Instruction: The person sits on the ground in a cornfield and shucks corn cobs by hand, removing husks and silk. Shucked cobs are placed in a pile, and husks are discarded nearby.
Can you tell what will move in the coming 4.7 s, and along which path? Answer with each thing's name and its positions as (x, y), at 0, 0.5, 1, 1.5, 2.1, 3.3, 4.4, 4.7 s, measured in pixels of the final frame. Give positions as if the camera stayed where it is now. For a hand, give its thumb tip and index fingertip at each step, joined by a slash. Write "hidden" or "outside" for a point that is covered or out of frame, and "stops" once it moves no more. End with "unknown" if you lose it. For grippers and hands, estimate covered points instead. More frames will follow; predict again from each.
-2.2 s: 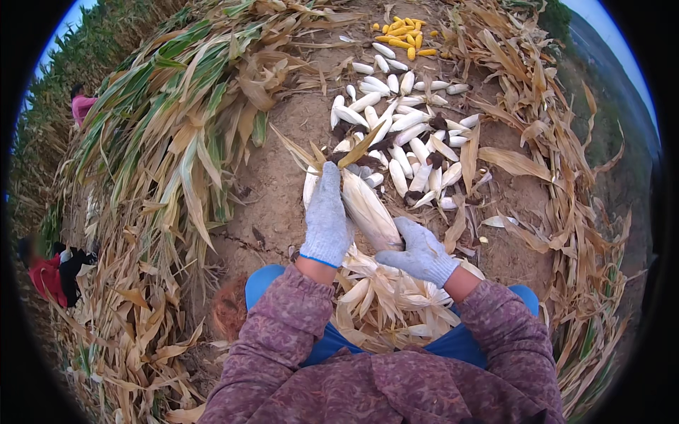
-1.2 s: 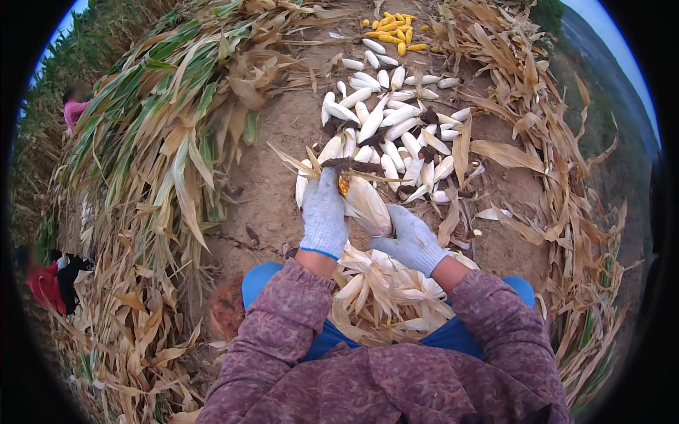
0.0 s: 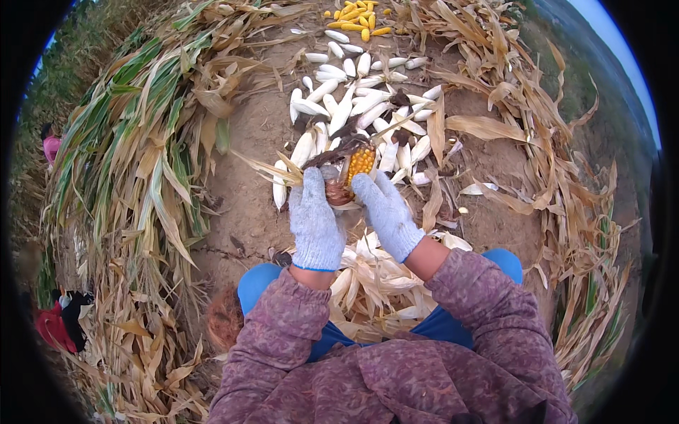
ear of yellow corn: (360, 176) (377, 168) (414, 151) (399, 174) (351, 209) (345, 208) (362, 177) (371, 175)
tuft of reddish-brown corn silk: (331, 175) (330, 188) (294, 179) (271, 195) hidden hidden (337, 186) (329, 186)
bunch of pale corn husks: (346, 201) (351, 196) (359, 168) (379, 224) (366, 238) (363, 231) (353, 219) (344, 210)
left hand: (309, 170)/(326, 168) (289, 170)/(311, 169) (258, 169)/(271, 164) (238, 171)/(250, 167) (324, 168)/(340, 167) (306, 167)/(318, 169) (298, 163)/(310, 163) (286, 162)/(302, 160)
right hand: (356, 175)/(354, 172) (364, 168)/(360, 173) (416, 137)/(416, 143) (384, 180)/(399, 164) (346, 240)/(359, 208) (344, 234)/(355, 192) (367, 159)/(360, 170) (360, 168)/(355, 171)

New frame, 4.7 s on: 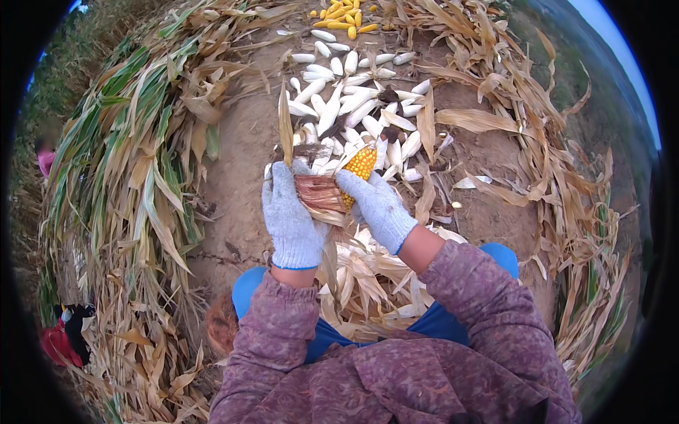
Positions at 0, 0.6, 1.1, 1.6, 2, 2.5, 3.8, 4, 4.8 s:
ear of yellow corn: (356, 175) (409, 144) (351, 188) (351, 185) (350, 189) (352, 180) (395, 145) (423, 127) (450, 112)
tuft of reddish-brown corn silk: (314, 189) (250, 196) (317, 183) (321, 201) (319, 185) (310, 185) (291, 211) (264, 216) (227, 331)
bunch of pale corn husks: (331, 212) (339, 170) (347, 255) (332, 259) (346, 258) (340, 247) (325, 172) (355, 129) (405, 134)
left hand: (269, 167)/(285, 164) (207, 181)/(220, 172) (331, 182)/(322, 160) (312, 167)/(313, 159) (334, 177)/(333, 164) (328, 176)/(321, 161) (252, 171)/(259, 162) (223, 179)/(230, 170) (228, 333)/(198, 324)
right hand: (345, 169)/(342, 172) (411, 130)/(413, 129) (337, 209)/(345, 174) (336, 204)/(339, 175) (339, 211)/(341, 178) (341, 202)/(344, 171) (417, 131)/(416, 133) (448, 112)/(442, 114) (487, 94)/(473, 93)

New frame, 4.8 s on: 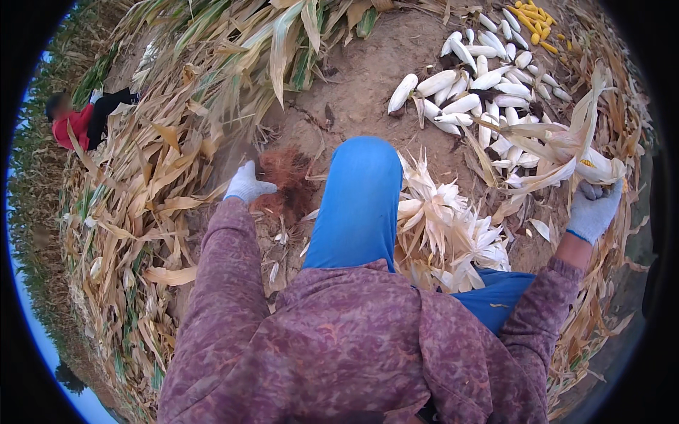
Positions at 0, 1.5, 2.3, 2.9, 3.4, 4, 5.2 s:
ear of yellow corn: (590, 163) (594, 182) (590, 180) (591, 180) (579, 171) (541, 167) (538, 157)
bunch of pale corn husks: (552, 146) (559, 165) (555, 161) (555, 160) (541, 147) (516, 146) (484, 196)
left hand: (272, 183)/(247, 158) (216, 173)/(202, 154) (328, 295)/(321, 266) (317, 291)/(303, 266) (304, 276)/(299, 247) (527, 158)/(518, 176) (507, 190)/(484, 174)
right hand: (618, 177)/(612, 167) (617, 192)/(612, 184) (612, 193)/(608, 182) (611, 190)/(607, 180) (597, 175)/(594, 163) (531, 177)/(555, 154) (524, 165)/(535, 144)

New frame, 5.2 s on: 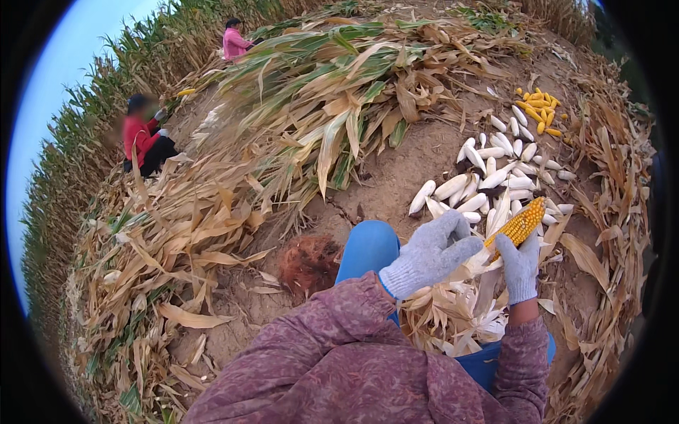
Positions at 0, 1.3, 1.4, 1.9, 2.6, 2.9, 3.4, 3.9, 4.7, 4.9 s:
ear of yellow corn: (516, 228) (505, 241) (495, 241) (515, 226) (516, 222) (512, 220) (528, 234) (522, 227) (512, 233) (506, 222)
bunch of pale corn husks: (472, 267) (459, 296) (454, 297) (462, 284) (478, 252) (468, 240) (491, 256) (465, 285) (462, 306) (462, 290)
left hand: (478, 250)/(462, 243) (502, 223)/(495, 195) (501, 231)/(500, 212) (470, 207)/(475, 216) (463, 239)/(457, 236) (481, 272)/(473, 265) (491, 318)/(487, 308) (499, 266)/(501, 227) (488, 285)/(490, 270) (484, 272)/(483, 251)
right hand: (503, 236)/(514, 218) (490, 254)/(498, 225) (482, 257)/(490, 228) (508, 235)/(507, 215) (501, 235)/(524, 216) (502, 230)/(519, 215) (538, 216)/(530, 213) (511, 223)/(528, 211) (508, 227)/(517, 210) (503, 216)/(508, 205)

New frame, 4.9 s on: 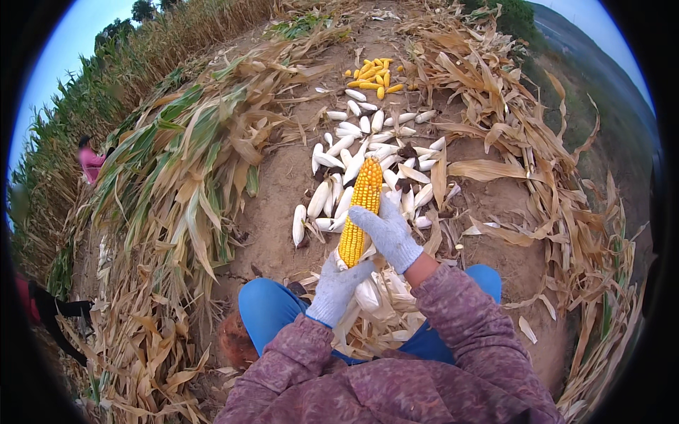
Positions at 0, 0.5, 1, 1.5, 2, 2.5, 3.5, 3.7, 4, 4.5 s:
ear of yellow corn: (362, 210) (368, 214) (385, 210) (361, 248) (355, 267) (348, 280) (369, 201) (369, 197) (374, 190) (381, 195)
bunch of pale corn husks: (363, 290) (369, 284) (374, 292) (374, 312) (372, 322) (366, 327) (297, 229) (297, 229) (315, 216) (317, 223)
left hand: (371, 265)/(361, 246) (361, 261)/(340, 256) (348, 275)/(346, 266) (347, 258)/(371, 259) (348, 263)/(365, 255) (360, 262)/(361, 236) (288, 231)/(294, 216) (285, 233)/(294, 222) (319, 253)/(324, 252) (314, 260)/(321, 257)
right hand: (350, 211)/(355, 194) (354, 214)/(359, 200) (373, 207)/(375, 191) (347, 267)/(338, 223) (346, 293)/(335, 248) (343, 307)/(327, 261) (372, 192)/(366, 194) (367, 192)/(365, 191) (353, 207)/(369, 184) (376, 189)/(379, 180)

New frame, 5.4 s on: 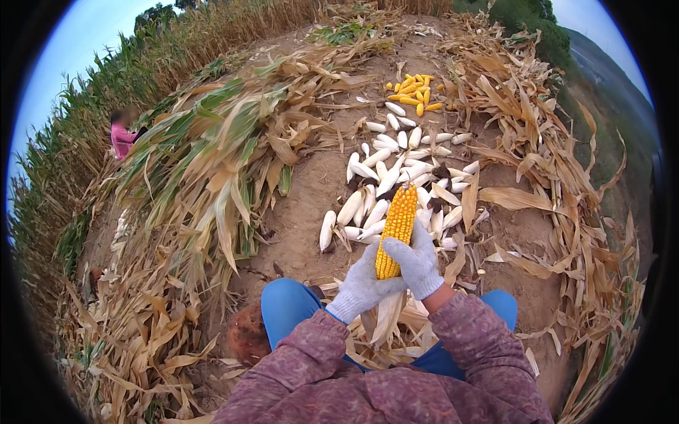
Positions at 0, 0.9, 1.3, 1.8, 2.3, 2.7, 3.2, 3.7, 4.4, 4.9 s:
ear of yellow corn: (397, 232) (403, 230) (401, 235) (387, 244) (362, 276) (383, 237) (364, 236) (385, 233) (376, 101) hidden
bunch of pale corn husks: (386, 307) (389, 309) (397, 315) (385, 320) (392, 345) (388, 331) stops
left hand: (407, 280)/(386, 244) (406, 280)/(394, 261) (409, 285)/(407, 269) (399, 297)/(395, 285) (409, 348)/(408, 333) (350, 259)/(359, 254) (369, 264)/(352, 247) (354, 228)/(357, 222) (300, 189)/(302, 187) (307, 201)/(308, 196)
right hand: (387, 240)/(390, 219) (394, 228)/(395, 217) (395, 230)/(390, 227) (372, 244)/(376, 239) (352, 252)/(345, 271) (395, 218)/(373, 225) (375, 235)/(365, 236) (383, 228)/(375, 233) (414, 117)/(400, 124) (397, 240)/(402, 244)

